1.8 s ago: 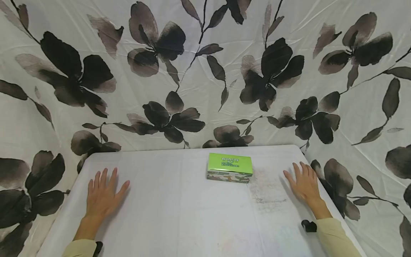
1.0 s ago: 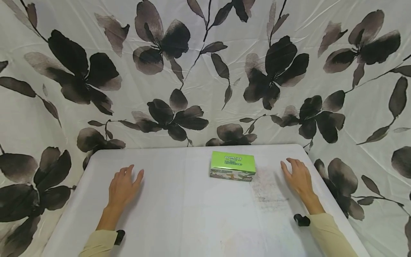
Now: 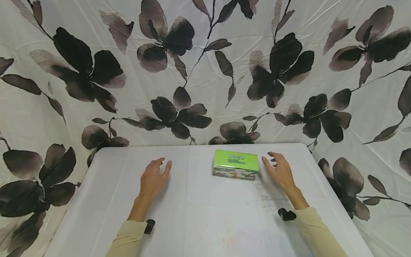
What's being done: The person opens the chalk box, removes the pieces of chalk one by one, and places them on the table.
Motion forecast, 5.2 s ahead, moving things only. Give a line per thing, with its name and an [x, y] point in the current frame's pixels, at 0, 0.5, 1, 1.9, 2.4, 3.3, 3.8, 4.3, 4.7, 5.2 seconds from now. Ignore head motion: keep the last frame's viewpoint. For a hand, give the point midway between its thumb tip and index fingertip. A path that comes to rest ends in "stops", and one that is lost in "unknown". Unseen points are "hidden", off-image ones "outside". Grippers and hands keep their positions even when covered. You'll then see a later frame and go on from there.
green-lidded cardboard chalk box: [235, 165] [235, 165] [234, 165] [229, 166] [224, 166] [213, 172] [208, 175] [202, 178] [197, 181] [197, 181]
left hand: [162, 161] [174, 160] [185, 160] [202, 161] [198, 163] [186, 170] [181, 174] [174, 178] [170, 180] [171, 181]
right hand: [258, 155] [249, 155] [243, 155] [238, 155] [233, 156] [222, 161] [218, 164] [212, 166] [208, 168] [203, 169]

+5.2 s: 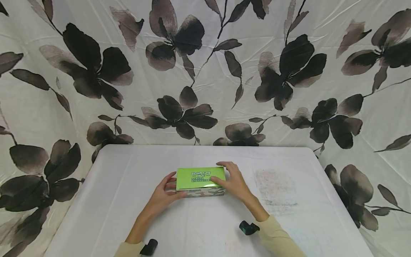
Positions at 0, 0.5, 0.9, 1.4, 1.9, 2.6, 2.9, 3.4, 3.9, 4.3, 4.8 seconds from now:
right hand: [208, 170] [197, 177] [197, 178] [198, 178] [198, 177] [201, 175] [213, 166] [218, 172] [218, 165] [217, 160] [215, 158]

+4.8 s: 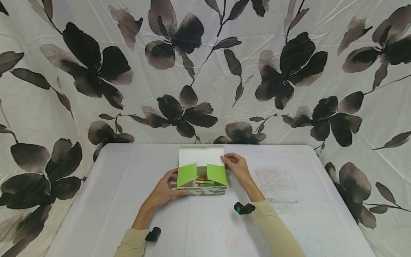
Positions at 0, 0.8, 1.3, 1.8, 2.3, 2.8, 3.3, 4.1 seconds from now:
left hand: [179, 179] [179, 178] [176, 177] [179, 181] [176, 179] [169, 181] [168, 185] [171, 187]
right hand: [216, 157] [217, 158] [221, 166] [214, 179] [217, 176] [226, 178] [225, 184] [222, 186]

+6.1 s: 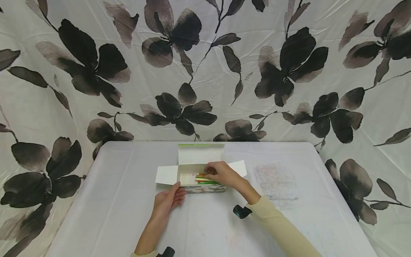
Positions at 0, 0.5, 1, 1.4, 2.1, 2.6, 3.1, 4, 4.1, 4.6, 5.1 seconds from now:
pale yellow chalk stick: [205, 179] [205, 179] [204, 179] [204, 178] [218, 164] [238, 155] [255, 160] [261, 172] stops
right hand: [199, 174] [198, 180] [198, 181] [199, 177] [213, 165] [232, 155] [248, 159] [254, 171] [255, 169] [252, 157] [235, 152]

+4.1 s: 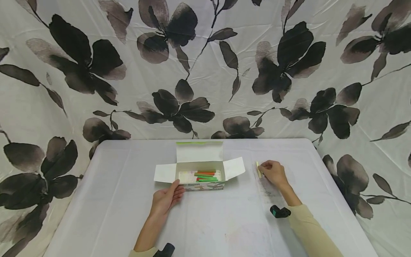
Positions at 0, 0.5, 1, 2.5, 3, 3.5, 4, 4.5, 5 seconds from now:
green chalk stick: [208, 180] [208, 180] [208, 180] [208, 180] [204, 180] [203, 179] [212, 170] [227, 159] [247, 156]
right hand: [253, 166] [250, 154] [232, 150] [196, 176] [196, 179] [196, 177] [202, 165] [219, 154] [240, 151]

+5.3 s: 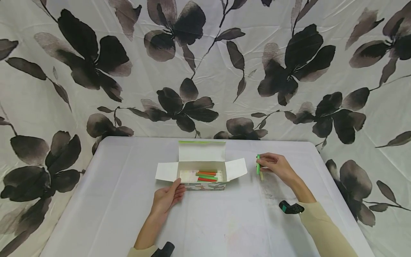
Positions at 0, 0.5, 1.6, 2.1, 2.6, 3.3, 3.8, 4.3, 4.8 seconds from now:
green chalk stick: [258, 164] [266, 172] stops
right hand: [252, 158] [259, 166] [258, 160] [248, 154] [228, 153] [205, 165] [199, 173] [197, 176] [197, 177]

